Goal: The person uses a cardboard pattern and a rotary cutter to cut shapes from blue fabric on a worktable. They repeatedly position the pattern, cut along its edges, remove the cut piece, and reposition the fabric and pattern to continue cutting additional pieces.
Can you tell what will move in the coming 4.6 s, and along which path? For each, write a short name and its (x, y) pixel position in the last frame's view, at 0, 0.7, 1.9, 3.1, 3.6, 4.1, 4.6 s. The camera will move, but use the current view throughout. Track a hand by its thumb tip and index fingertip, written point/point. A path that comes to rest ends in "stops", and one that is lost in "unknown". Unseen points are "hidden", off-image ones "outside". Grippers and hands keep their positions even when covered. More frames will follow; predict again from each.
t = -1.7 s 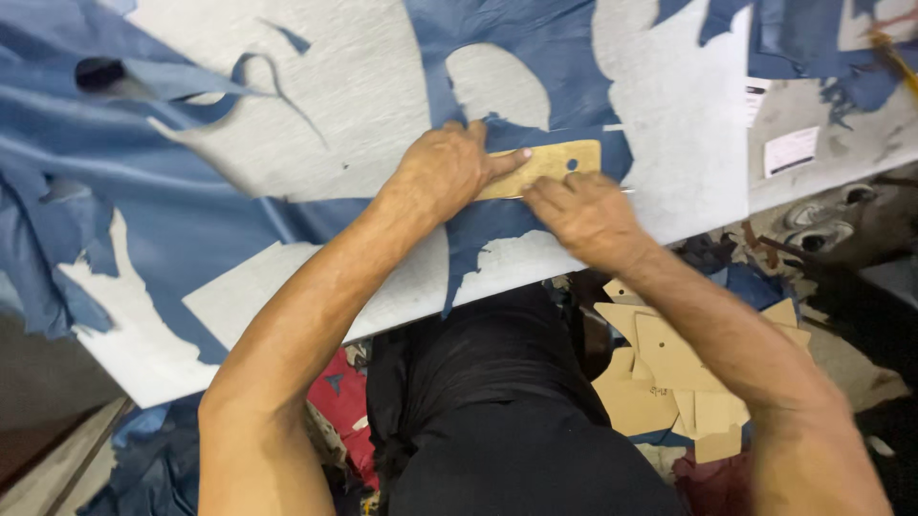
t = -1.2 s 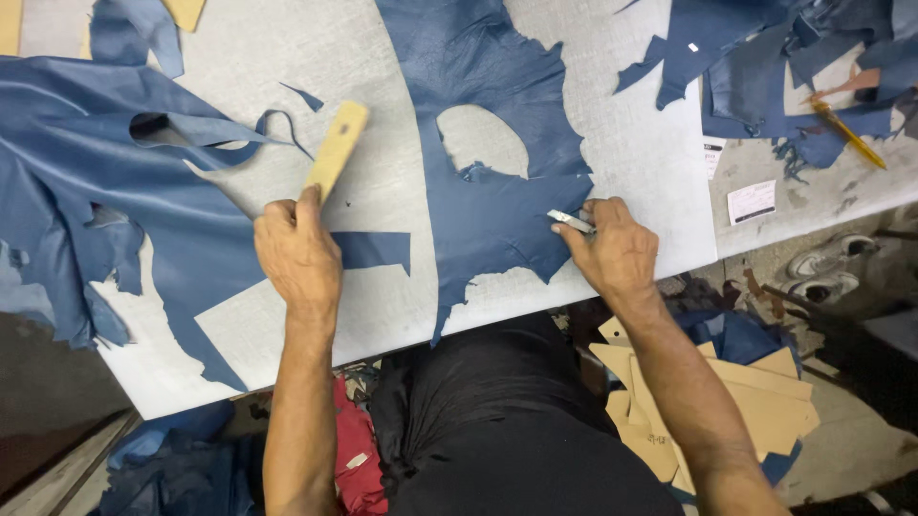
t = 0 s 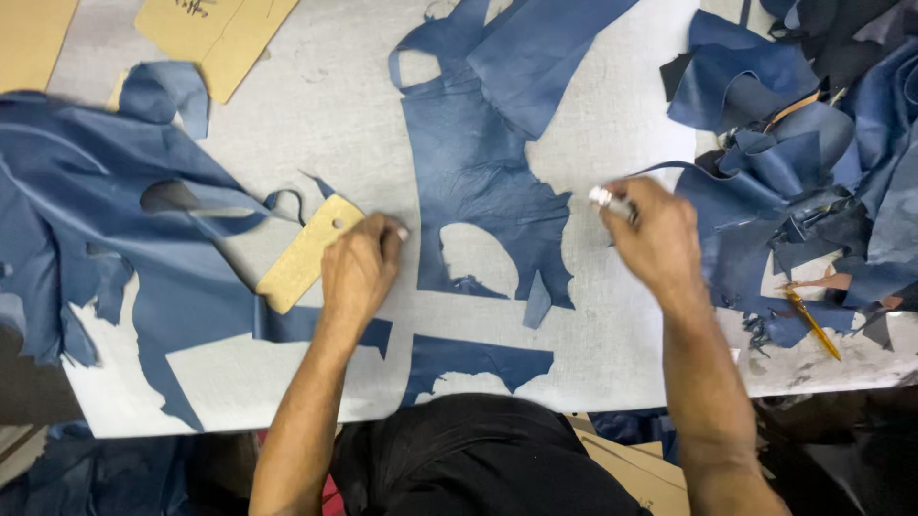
yellow cardboard pattern with hole: (308, 254) (308, 254) (308, 254) (308, 254) (308, 254) (304, 243) (494, 321)
small metal cutter: (614, 204) (533, 369) (653, 450) (636, 314) (633, 301) (669, 364) (655, 319)
blue leather piece with oval cutout: (476, 193) (476, 193) (571, 375) (518, 312) (529, 307) (519, 303) (538, 330)
left hand: (399, 225)/(398, 224) (328, 443)/(324, 445) (481, 368)/(463, 358) (415, 310)/(432, 280) (493, 368)/(497, 316) (305, 275)/(268, 242) (510, 361)/(510, 330)
right hand: (603, 201)/(612, 183) (519, 367)/(522, 357) (625, 434)/(636, 420) (618, 314)/(633, 295) (613, 306)/(637, 309) (654, 344)/(659, 345) (640, 317)/(655, 320)

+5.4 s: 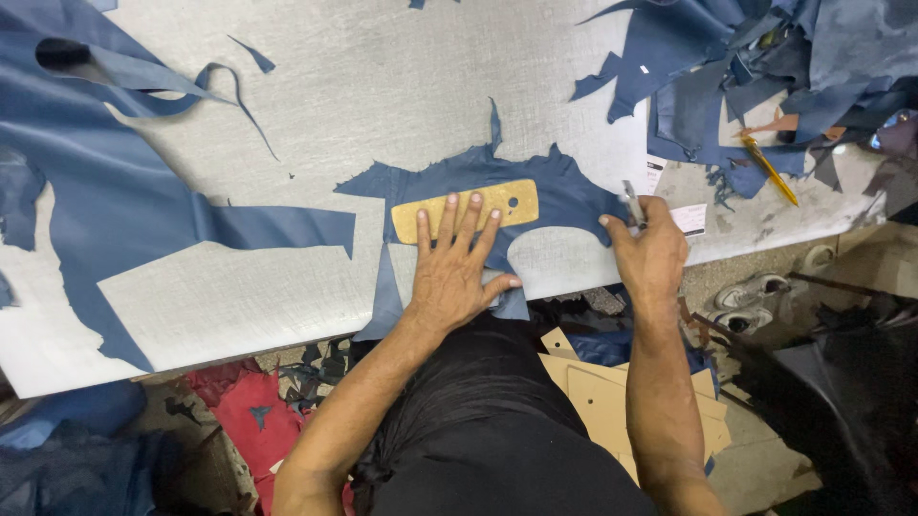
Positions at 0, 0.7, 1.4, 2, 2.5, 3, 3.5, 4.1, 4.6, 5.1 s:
yellow cardboard pattern with hole: (466, 211) (470, 208) (465, 222) (476, 228) (492, 225) (495, 219) (481, 225) outside outside outside
small metal cutter: (634, 205) (406, 201) (546, 215) (507, 283) (410, 276) (504, 255) (607, 216) (634, 264) (641, 361) (645, 274)
blue leather piece with oval cutout: (502, 232) (504, 183) (504, 183) (504, 183) (504, 183) (504, 183) (504, 183) (647, 238) (646, 339) hidden
elongated blue leather scrap: hidden hidden hidden hidden hidden hidden (658, 62) (658, 62) (680, 65) (448, 146)
left hand: (521, 282)/(495, 213) (486, 293)/(453, 232) (462, 239)/(502, 200) (445, 221)/(485, 216) (463, 212)/(500, 207) (450, 219)/(500, 198) (457, 230)/(468, 189) outside (714, 45)/(714, 14) (384, 121)/(385, 97)
right hand: (611, 220)/(641, 208) (425, 209)/(405, 191) (549, 231)/(554, 221) (502, 296)/(511, 291) (407, 279)/(409, 268) (439, 260)/(427, 246) (594, 239)/(618, 204) (630, 264)/(648, 265) (636, 370)/(644, 367) (635, 273)/(638, 258)

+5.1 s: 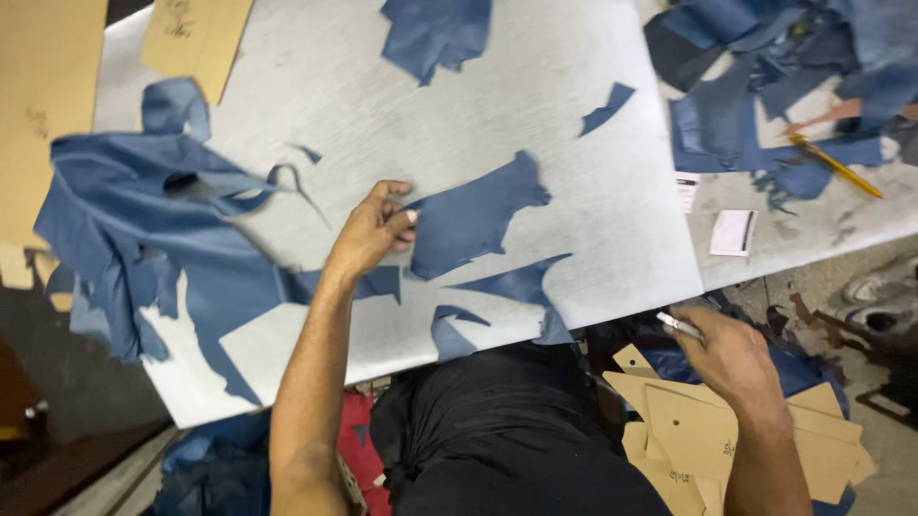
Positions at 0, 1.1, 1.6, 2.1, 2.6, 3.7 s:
small metal cutter: (681, 327) (571, 130) (587, 171) (610, 179) (594, 202) (445, 215)
elongated blue leather scrap: (473, 218) (484, 176) (423, 224) stops
large blue leather sheet: (165, 229) (165, 229) (197, 204) (270, 289) (216, 300) (216, 300)
plain rectangular cardboard pattern: hidden hidden (131, 104) (131, 104) (157, 173) (442, 229)
left hand: (410, 214)/(410, 192) (486, 260)/(457, 187) (162, 203)/(130, 166) (318, 311)/(319, 307) (174, 221)/(136, 195) (498, 288)/(454, 237)
right hand: (670, 327)/(674, 309) (562, 145)/(580, 146) (585, 152)/(585, 143) (605, 183)/(608, 179) (592, 200)/(595, 194) (461, 217)/(443, 209)

